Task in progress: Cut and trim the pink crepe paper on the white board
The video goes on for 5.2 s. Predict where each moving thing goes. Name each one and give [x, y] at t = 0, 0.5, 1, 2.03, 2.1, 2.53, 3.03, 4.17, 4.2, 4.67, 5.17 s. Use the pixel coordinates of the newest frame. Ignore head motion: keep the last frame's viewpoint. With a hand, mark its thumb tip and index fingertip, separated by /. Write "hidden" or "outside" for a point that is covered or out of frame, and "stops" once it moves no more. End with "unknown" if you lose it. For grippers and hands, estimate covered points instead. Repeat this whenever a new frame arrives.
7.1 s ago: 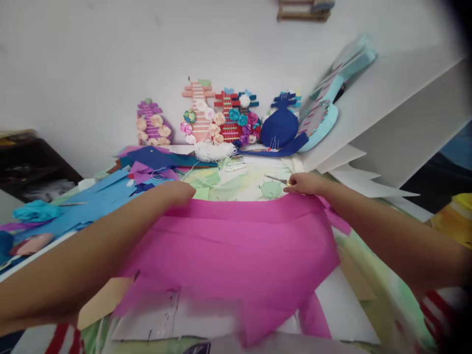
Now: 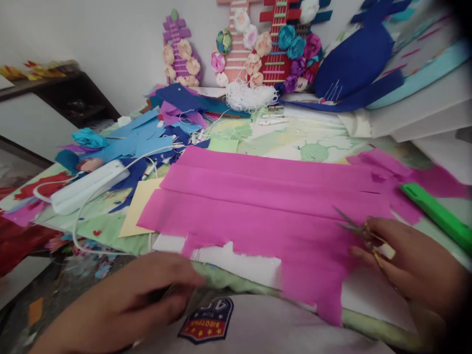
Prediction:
large pink crepe paper sheet: [269, 208] [250, 213] [253, 216] [260, 210] [262, 209] [247, 197] [254, 200] [253, 222] [252, 222] [252, 211] [262, 207]
gold-handled scissors: [367, 236] [434, 276] [452, 335] outside outside [325, 322] [460, 343] hidden hidden outside outside
small pink crepe paper strip: hidden hidden [357, 311] [357, 311] [357, 311] [344, 278] [388, 282] [470, 262] [470, 260] [432, 252] [444, 254]
left hand: [191, 279]/[202, 269] [328, 306]/[324, 243] [325, 274]/[304, 278] [311, 250]/[332, 255] [306, 244]/[334, 246] [313, 196]/[311, 190] [315, 183]/[309, 185] [330, 277]/[309, 264] [328, 279]/[310, 265] [339, 240]/[337, 224] [347, 239]/[356, 221]
right hand: [347, 252]/[367, 255] [412, 291]/[448, 296] [435, 352]/outside outside outside [350, 329]/[340, 324] [436, 339]/[440, 335] unknown

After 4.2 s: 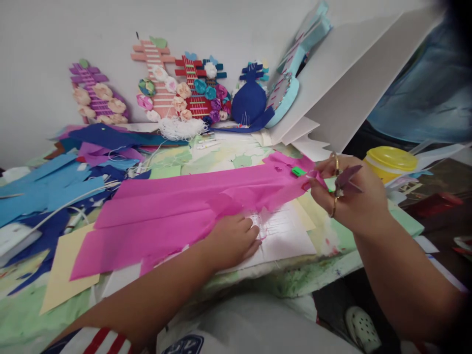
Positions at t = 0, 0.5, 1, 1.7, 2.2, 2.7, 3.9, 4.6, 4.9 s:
large pink crepe paper sheet: [186, 214] [187, 209] [195, 205] [206, 218] [196, 227] [203, 224] [216, 225] stops
gold-handled scissors: [337, 189] [324, 192] [336, 190] [409, 277] [356, 225] [356, 240] [356, 248] [353, 249] [350, 247]
small pink crepe paper strip: [289, 193] [283, 196] [293, 196] [333, 271] [333, 271] [333, 271] [333, 271] [333, 271] [329, 263]
left hand: [259, 240]/[250, 238] [261, 213]/[261, 204] [269, 211]/[272, 198] [333, 301]/[331, 276] [306, 291]/[307, 253] [277, 275]/[279, 259] [307, 267]/[310, 260] [306, 265]/[309, 259] [308, 260]/[313, 246]
right hand: [310, 185]/[322, 182] [302, 190]/[311, 188] [310, 189]/[321, 188] [377, 275]/[383, 275] [351, 238]/[370, 238] [355, 250]/[361, 241] [362, 250]/[367, 246] [356, 250]/[355, 245] [356, 248]/[357, 243]

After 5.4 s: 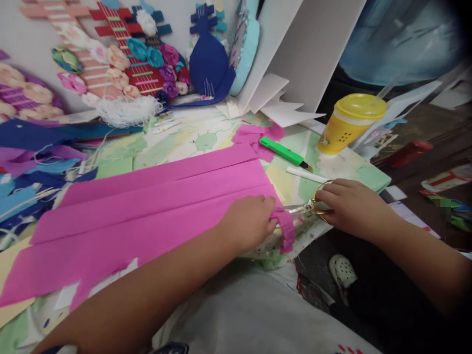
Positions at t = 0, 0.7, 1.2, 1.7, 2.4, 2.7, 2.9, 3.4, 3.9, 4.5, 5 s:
large pink crepe paper sheet: [147, 216] [152, 192] [151, 200] [147, 203] [153, 201] [158, 197] [157, 197] [146, 196] stops
gold-handled scissors: [308, 206] [312, 210] [313, 210] [312, 204] [313, 210] [300, 210] [296, 208] [301, 204] [301, 211] [304, 213] [296, 216]
small pink crepe paper strip: [288, 230] [287, 229] [295, 220] [305, 210] [295, 199] [288, 200] stops
left hand: [274, 219]/[267, 214] [285, 216]/[287, 207] [292, 236]/[292, 231] [292, 197]/[288, 207] [270, 195]/[267, 197] [260, 226]/[259, 218] [255, 219]/[256, 213] [257, 214]/[254, 219] [250, 200]/[249, 207] [250, 204]/[249, 209] [257, 202]/[263, 200]
right hand: [319, 209]/[320, 205] [316, 215]/[326, 213] [316, 216]/[327, 215] [321, 211]/[320, 205] [312, 213]/[314, 204] [306, 214]/[310, 205] [302, 214]/[307, 205] [305, 208]/[308, 200] [305, 219]/[308, 208] [304, 221]/[312, 210] [297, 224]/[304, 213]

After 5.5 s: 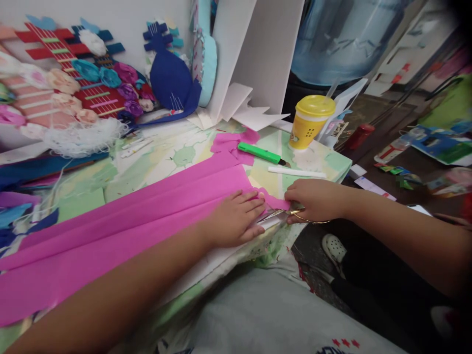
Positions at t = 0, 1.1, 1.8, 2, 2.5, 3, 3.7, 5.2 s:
large pink crepe paper sheet: [122, 231] [120, 233] [111, 238] [109, 237] [111, 238] [124, 236] stops
gold-handled scissors: [285, 210] [292, 202] [292, 199] [290, 199] [286, 208] stops
left hand: [264, 231]/[266, 208] [241, 211]/[230, 216] [233, 207]/[230, 217] [232, 209]/[230, 218] [237, 209]/[236, 214] [263, 240]/[265, 207] stops
right hand: [289, 221]/[293, 208] [295, 211]/[301, 202] [294, 209]/[301, 202] [293, 212]/[299, 203] [290, 219]/[294, 209] [289, 221]/[292, 209] [290, 218]/[297, 206] [289, 223]/[294, 207]

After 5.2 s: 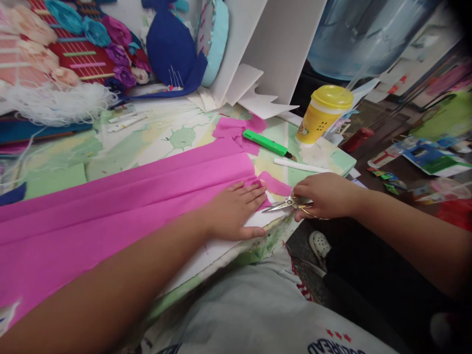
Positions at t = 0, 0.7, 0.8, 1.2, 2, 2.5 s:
gold-handled scissors: [290, 202] [285, 205] [285, 205] [290, 204] [302, 204] [294, 204]
right hand: [294, 217]/[299, 201] [291, 216]/[296, 202] [291, 217]/[296, 202] [293, 217]/[300, 203] [304, 219]/[313, 205] [296, 220]/[302, 205]

